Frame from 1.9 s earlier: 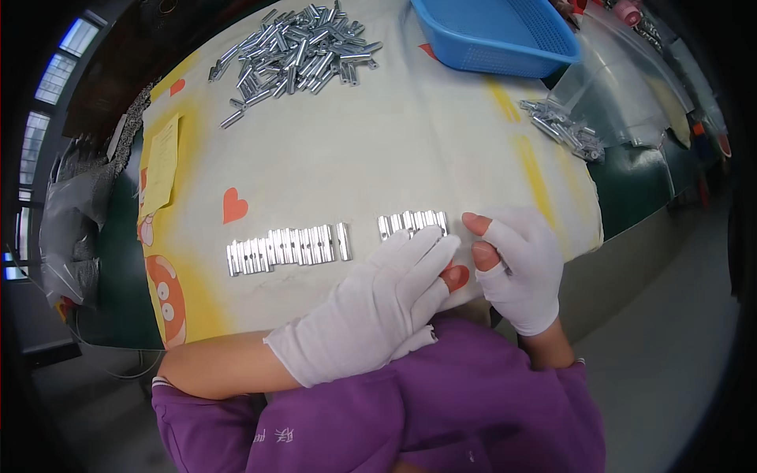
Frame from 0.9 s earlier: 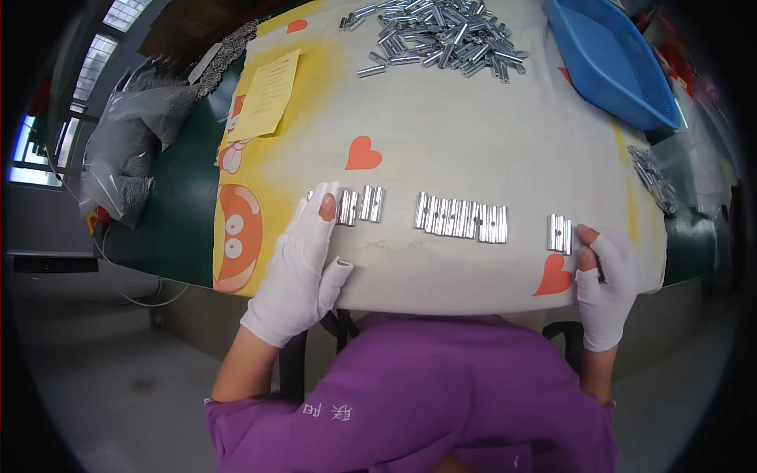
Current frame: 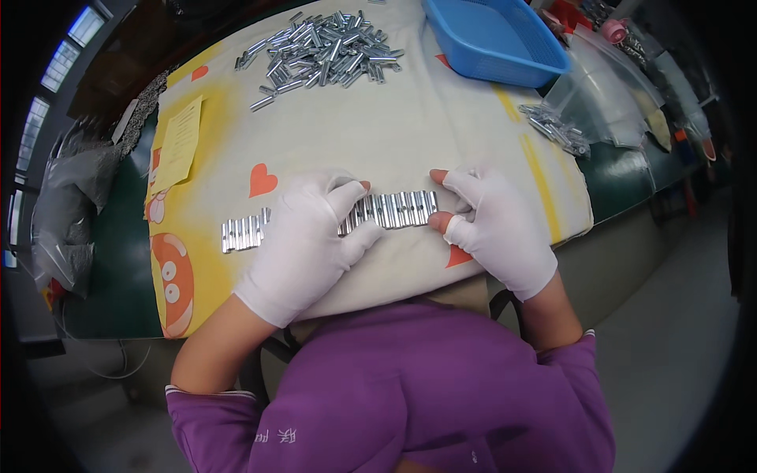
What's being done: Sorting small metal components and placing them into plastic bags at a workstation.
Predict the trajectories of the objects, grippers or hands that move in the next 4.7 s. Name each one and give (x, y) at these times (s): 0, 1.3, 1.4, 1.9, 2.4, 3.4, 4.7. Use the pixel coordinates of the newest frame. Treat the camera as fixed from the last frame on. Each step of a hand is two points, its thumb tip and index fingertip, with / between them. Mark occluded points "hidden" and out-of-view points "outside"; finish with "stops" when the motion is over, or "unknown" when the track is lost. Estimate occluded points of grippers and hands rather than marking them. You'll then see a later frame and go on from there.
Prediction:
bunch of silver metal cylinders: (402, 209) (404, 227) (406, 229) (401, 220) (402, 231) (450, 187) (636, 148)
bunch of silver metal cylinders: (355, 214) (373, 231) (374, 231) (370, 226) (375, 232) (365, 223) (357, 225)
left hand: (366, 229)/(361, 195) (392, 239)/(389, 206) (395, 236)/(394, 204) (391, 232)/(386, 187) (393, 236)/(382, 161) (385, 237)/(381, 154) (380, 235)/(385, 159)
right hand: (445, 218)/(440, 181) (421, 238)/(410, 202) (419, 238)/(409, 204) (410, 237)/(407, 212) (403, 256)/(385, 212) (438, 197)/(456, 195) (668, 131)/(647, 132)

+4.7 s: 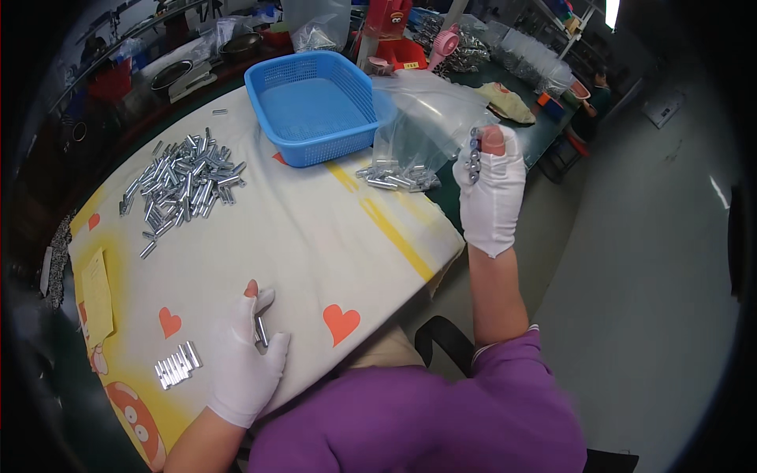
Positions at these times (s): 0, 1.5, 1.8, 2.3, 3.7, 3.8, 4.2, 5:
clear plastic bag of metal parts: (412, 142) (434, 127) (424, 152) (414, 164) stops
bunch of silver metal cylinders: (260, 331) hidden (253, 317) (253, 317) (267, 329) (266, 326) (252, 341) (370, 274)
left hand: (277, 336)/(251, 276) (414, 182)/(430, 178) (387, 104)/(402, 103) (218, 358)/(208, 336) (256, 352)/(236, 329) (254, 350)/(233, 322) (255, 355)/(198, 300) (254, 352)/(213, 303)
right hand: (496, 125)/(478, 137) (404, 190)/(396, 183) (417, 141)/(401, 140) (321, 344)/(304, 319) (267, 345)/(253, 328) (266, 343)/(252, 325) (260, 354)/(231, 333) (287, 313)/(292, 305)

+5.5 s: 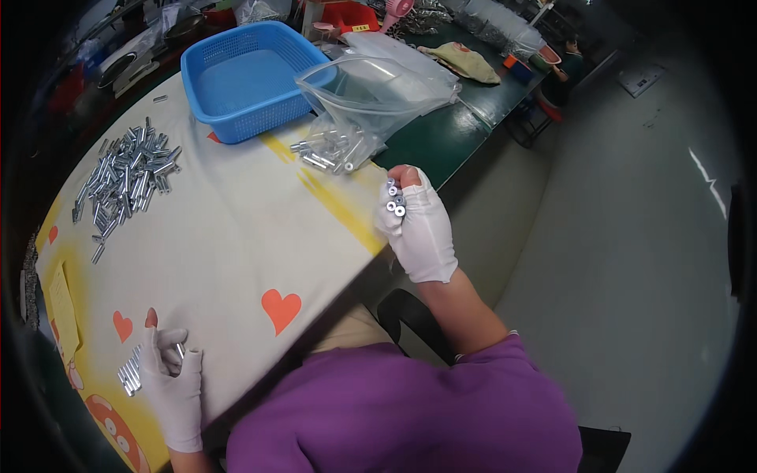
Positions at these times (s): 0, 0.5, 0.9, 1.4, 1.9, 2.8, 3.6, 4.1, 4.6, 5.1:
bunch of silver metal cylinders: (395, 199) (419, 185) (453, 92) (339, 115) hidden hidden hidden hidden hidden hidden
bunch of silver metal cylinders: (135, 370) (135, 370) (135, 370) (135, 370) (135, 370) hidden (140, 367) (141, 359) (150, 369) (146, 358)
left hand: (191, 356)/(149, 310) (190, 356)/(151, 310) (194, 357)/(154, 311) (196, 349)/(162, 311) (207, 324)/(178, 276) (152, 85)/(165, 61) (156, 371)/(131, 344) (153, 367)/(136, 341) (166, 369)/(146, 350) (153, 362)/(120, 321)
right hand: (410, 167)/(388, 177) (437, 161)/(418, 164) (463, 42)/(457, 52) (364, 116)/(359, 119) (363, 127)/(319, 127) outside (163, 347)/(136, 315) (169, 347)/(153, 325) (171, 365)/(151, 350) (167, 361)/(154, 343)

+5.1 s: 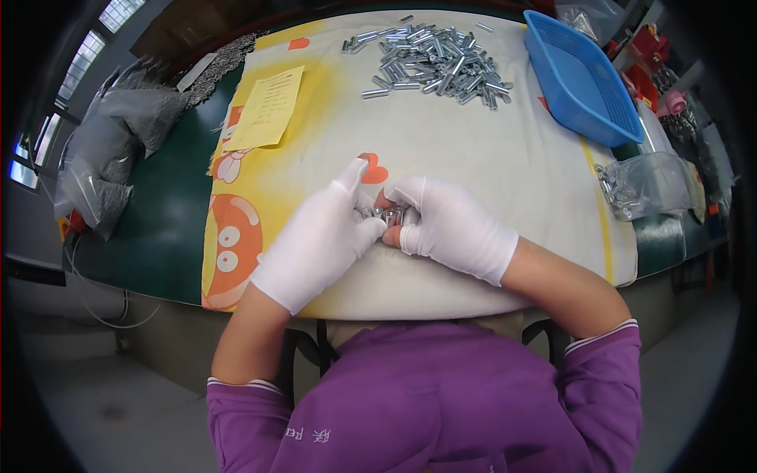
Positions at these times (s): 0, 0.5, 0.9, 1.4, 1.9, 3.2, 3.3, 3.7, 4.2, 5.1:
bunch of silver metal cylinders: (389, 216) (381, 231) (516, 246) (632, 261) (637, 261) (639, 175) hidden hidden hidden hidden
bunch of silver metal cylinders: (366, 223) (366, 223) (366, 223) (366, 223) (366, 223) (366, 223) (366, 223) (366, 223) (347, 225) (399, 221)
left hand: (372, 223)/(360, 163) (377, 241)/(367, 161) (336, 206)/(322, 151) (299, 189)/(287, 153) (293, 185)/(282, 154) (302, 191)/(295, 160) (303, 188)/(293, 156) (299, 188)/(290, 156) (324, 232)/(312, 204) (382, 232)/(374, 203)
right hand: (391, 234)/(387, 208) (372, 252)/(370, 227) (431, 230)/(439, 226) (649, 236)/(624, 251) (651, 249)/(636, 253) (641, 180)/(637, 179) (646, 180)/(644, 180) (632, 180)/(617, 176) (452, 267)/(435, 213) (404, 231)/(402, 206)

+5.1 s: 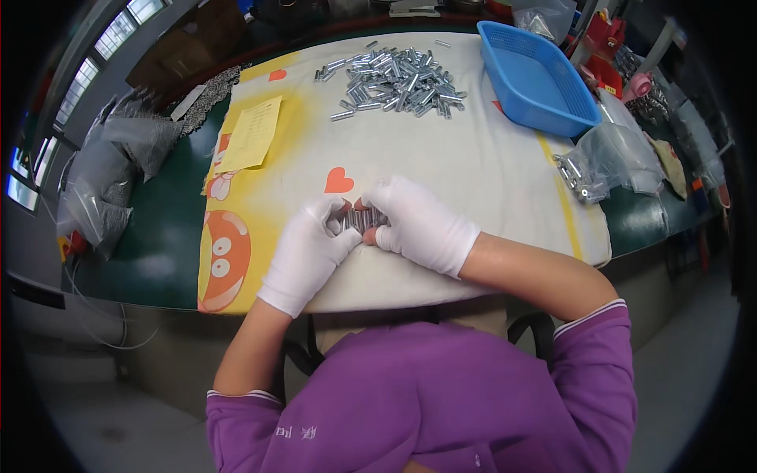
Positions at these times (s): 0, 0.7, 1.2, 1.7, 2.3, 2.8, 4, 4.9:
bunch of silver metal cylinders: (360, 219) (359, 222) (360, 219) (357, 217) (378, 194) (399, 172) (608, 148) hidden
left hand: (353, 235)/(345, 211) (353, 235)/(339, 202) (350, 233)/(328, 187) (349, 233)/(317, 179) (335, 237)/(296, 179) (324, 226)/(299, 182) (318, 220)/(298, 181) (318, 219)/(302, 181)
right hand: (372, 233)/(369, 211) (368, 234)/(364, 219) (365, 234)/(354, 193) (362, 236)/(350, 204) (351, 247)/(341, 239) (383, 188)/(401, 195) (615, 150)/(611, 143) (595, 176)/(611, 142)

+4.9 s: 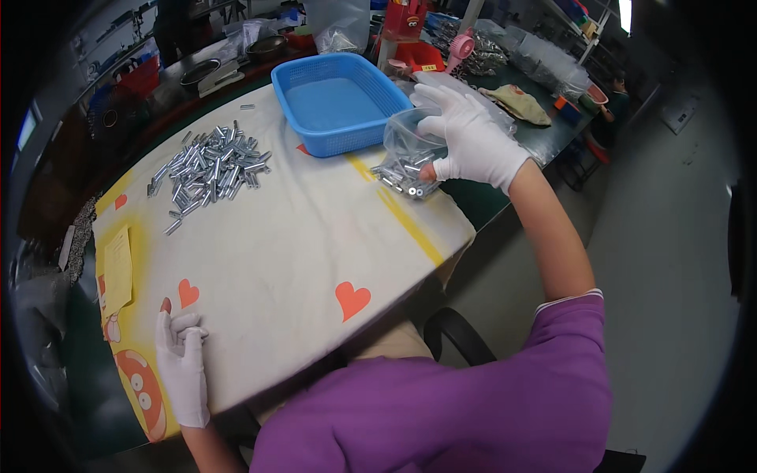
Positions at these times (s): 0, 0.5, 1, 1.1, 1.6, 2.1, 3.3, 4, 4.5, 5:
clear plastic bag of metal parts: (410, 154) (423, 124) (417, 138) stops
handful of silver metal cylinders: hidden hidden (235, 179) (230, 186) (216, 247) (249, 218) (259, 234) (254, 268) (268, 289) (292, 269)
small handful of silver metal cylinders: hidden hidden hidden hidden hidden (221, 254) (224, 259) (223, 279) (207, 286) (207, 279)
left hand: (192, 330)/(168, 301) (191, 301)/(178, 268) (193, 249)/(185, 233) (196, 250)/(188, 233) (216, 260)/(189, 225) (235, 292)/(217, 249) (230, 263)/(217, 256) (242, 291)/(222, 282) (245, 321)/(218, 300) (211, 293)/(198, 265)
right hand: (419, 169)/(425, 126) (437, 80)/(448, 75) (229, 198)/(220, 166) (221, 204)/(215, 169) (226, 266)/(215, 252) (265, 228)/(241, 211) (272, 228)/(248, 223) (227, 223)/(205, 246) (275, 317)/(231, 287) (253, 219)/(223, 216)

